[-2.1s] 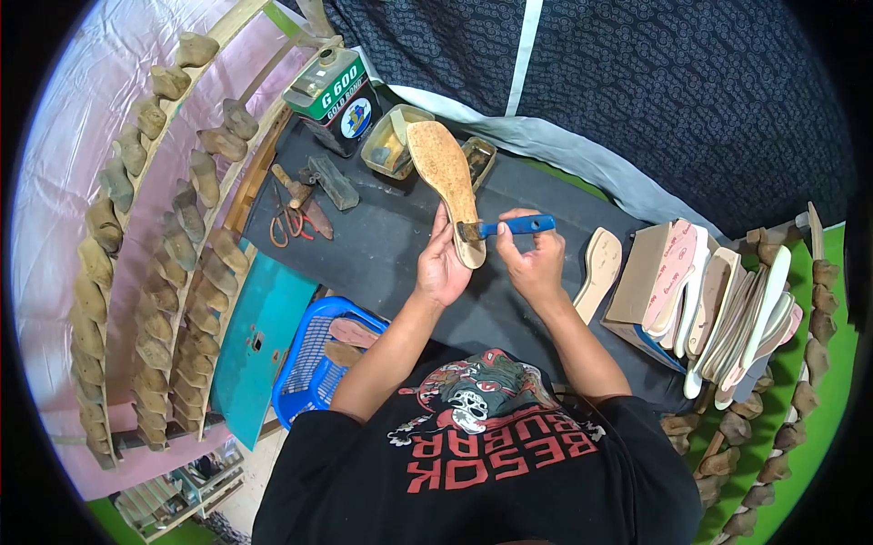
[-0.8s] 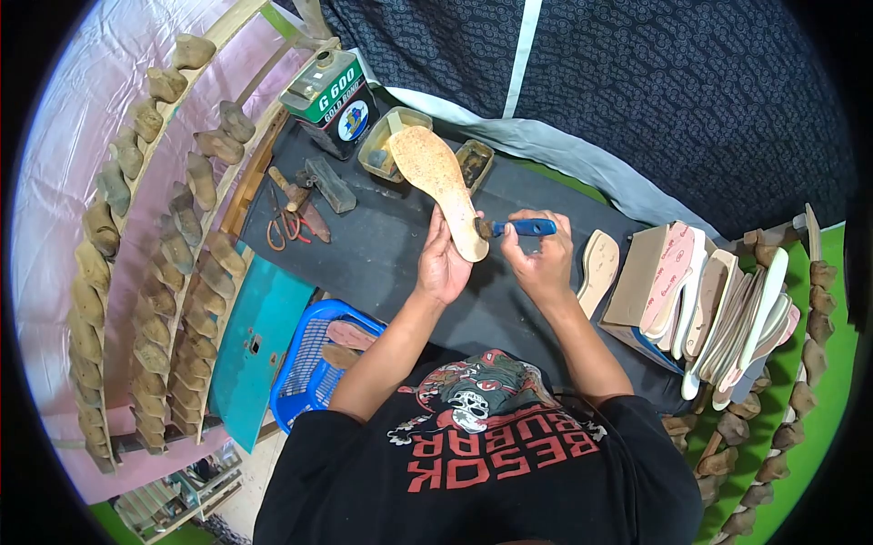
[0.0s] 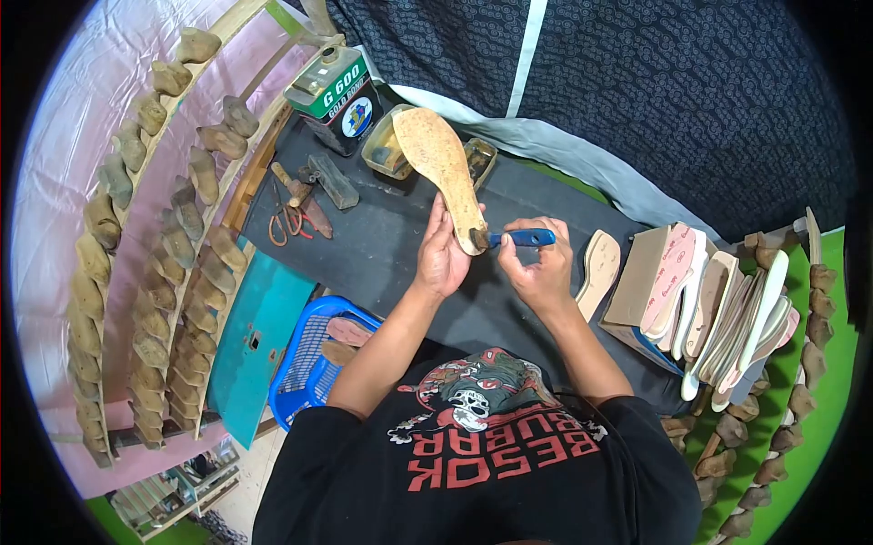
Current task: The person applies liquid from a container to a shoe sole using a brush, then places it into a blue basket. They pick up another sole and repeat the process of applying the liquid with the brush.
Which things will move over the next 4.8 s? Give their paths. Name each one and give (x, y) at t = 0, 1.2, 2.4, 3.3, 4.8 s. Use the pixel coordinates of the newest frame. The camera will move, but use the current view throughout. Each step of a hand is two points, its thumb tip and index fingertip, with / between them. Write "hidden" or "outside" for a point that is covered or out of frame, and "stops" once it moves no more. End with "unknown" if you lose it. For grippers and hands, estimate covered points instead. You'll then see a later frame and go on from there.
right hand: (504, 241)/(512, 234) (502, 244)/(505, 238) (498, 252)/(504, 245) (518, 229)/(527, 224) (512, 240)/(519, 234)

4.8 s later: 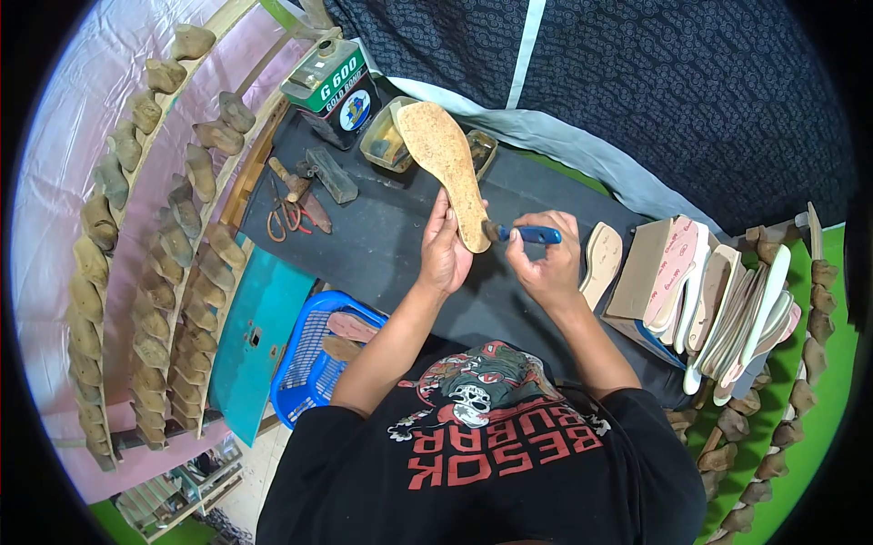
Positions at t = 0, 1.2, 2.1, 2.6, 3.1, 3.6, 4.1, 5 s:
tan speckled shoe sole: (449, 169) (423, 173) (422, 228) (415, 206) (424, 210) (420, 272) (351, 324) (339, 354)
blue-handled glue brush: (522, 233) (519, 223) (514, 213) (483, 183) (476, 175) stops
left hand: (452, 208)/(450, 180) (424, 207)/(424, 182) (417, 257)/(419, 234) (408, 239)/(411, 213) (419, 242)/(419, 215) (419, 298)/(417, 275) (356, 348)/(356, 332) (351, 368)/(348, 363)
right hand: (514, 233)/(522, 228) (513, 225)/(520, 218) (522, 199)/(513, 207) (472, 186)/(474, 171) (477, 217)/(495, 191) (451, 299)/(439, 276) (378, 341)/(369, 324) (359, 360)/(353, 353)

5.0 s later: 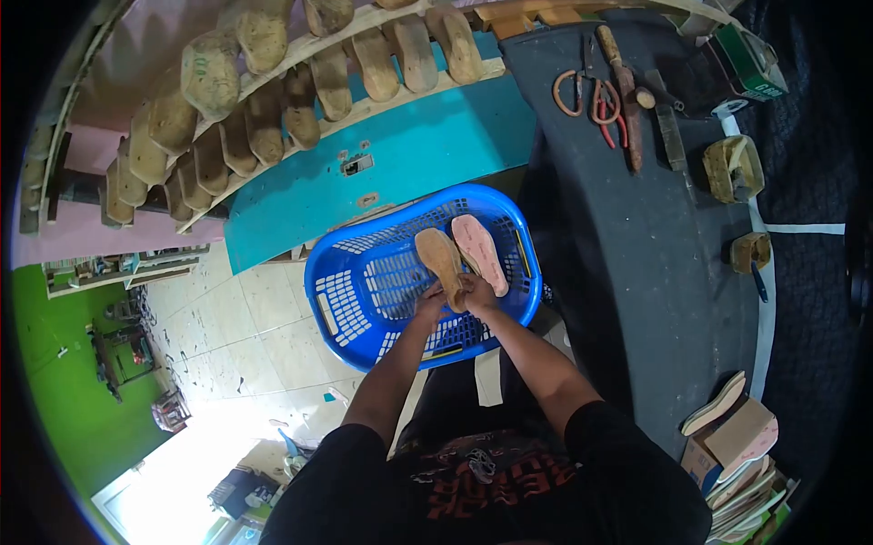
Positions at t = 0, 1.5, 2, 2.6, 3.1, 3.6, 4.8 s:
cream shoe sole: (718, 403) (718, 403) (718, 403) (724, 359) (692, 340) (697, 318) (701, 316)
left hand: (446, 292)/(442, 280) (713, 415)/(708, 406) (717, 415)/(713, 404) (738, 355)/(729, 372) (720, 334)/(713, 354) (720, 314)/(720, 338) (724, 314)/(727, 336)
right hand: (461, 289)/(458, 275) (698, 430)/(717, 427) (698, 428)/(720, 427) (714, 400)/(733, 391) (754, 319)/(777, 297) (774, 302)/(779, 293) (783, 300)/(779, 297)

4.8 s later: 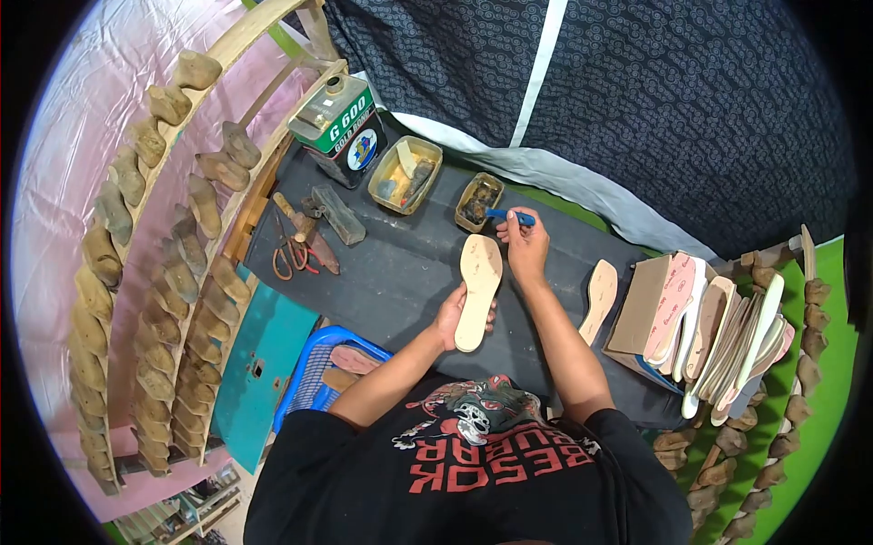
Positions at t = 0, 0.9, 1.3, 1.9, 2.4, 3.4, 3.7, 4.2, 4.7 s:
blue-handled glue brush: (507, 215) (542, 245) (547, 256) (549, 251) (554, 258) (572, 257) stops
cream shoe sole: (479, 287) (501, 294) (515, 301) (511, 293) (517, 297) (519, 295) stops
left hand: (468, 282)/(492, 288) (484, 287)/(509, 305) (501, 294)/(518, 308) (496, 288)/(513, 304) (501, 290)/(519, 307) (502, 291)/(522, 308) (508, 293)/(526, 309) stops
right hand: (510, 212)/(510, 212) (555, 231)/(549, 239) (547, 254)/(553, 248) (547, 259)/(551, 248) (553, 264)/(558, 256) (569, 261)/(577, 252) stops

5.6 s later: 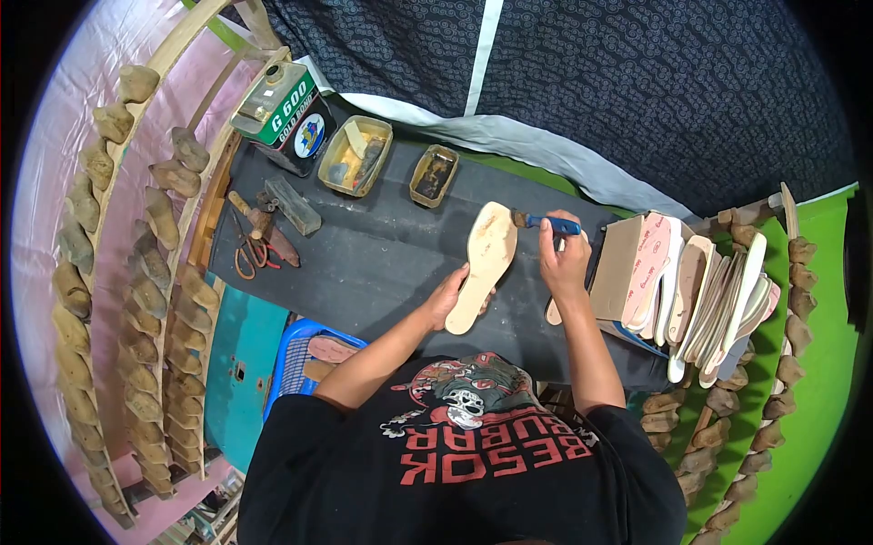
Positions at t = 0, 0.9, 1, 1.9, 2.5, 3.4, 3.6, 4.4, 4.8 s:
blue-handled glue brush: (546, 223) (479, 187) (463, 178) (483, 201) (513, 228) (495, 241) (512, 222) (505, 248) (511, 249)
cream shoe sole: (484, 264) (465, 274) (461, 275) (458, 260) (474, 260) (476, 260) (478, 262) (482, 261) (487, 262)
left hand: (467, 261)/(492, 276) (447, 273)/(473, 286) (443, 274)/(468, 286) (440, 258)/(466, 270) (454, 256)/(480, 269) (458, 257)/(484, 273) (459, 261)/(485, 276) (465, 258)/(489, 267) (470, 261)/(493, 271)
right hand: (544, 222)/(550, 216) (474, 188)/(479, 181) (459, 177)/(465, 174) (481, 202)/(487, 193) (513, 238)/(517, 223) (494, 247)/(498, 235) (508, 226)/(515, 216) (503, 249)/(509, 240) (507, 254)/(515, 244)

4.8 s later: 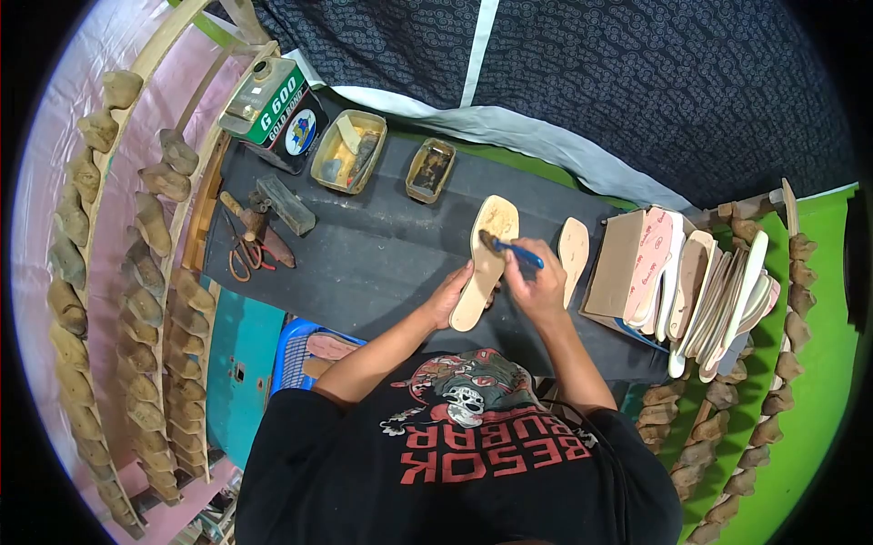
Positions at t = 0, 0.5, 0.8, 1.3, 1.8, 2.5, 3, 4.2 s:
blue-handled glue brush: (513, 249) (543, 245) (553, 234) (547, 231) (548, 243) (497, 258) (477, 194) (485, 246)
cream shoe sole: (487, 260) (486, 256) (488, 259) (485, 257) (484, 254) (484, 259) (460, 261) (472, 260)
left hand: (470, 259)/(493, 268) (466, 255)/(494, 266) (467, 257)/(495, 269) (463, 257)/(493, 269) (462, 252)/(493, 263) (465, 258)/(492, 267) (441, 259)/(470, 268) (454, 259)/(481, 267)
right hand: (508, 254)/(517, 244) (542, 246)/(550, 240) (552, 235)/(561, 230) (546, 234)/(554, 228) (547, 243)/(555, 239) (492, 264)/(501, 250) (472, 197)/(480, 187) (485, 250)/(489, 241)

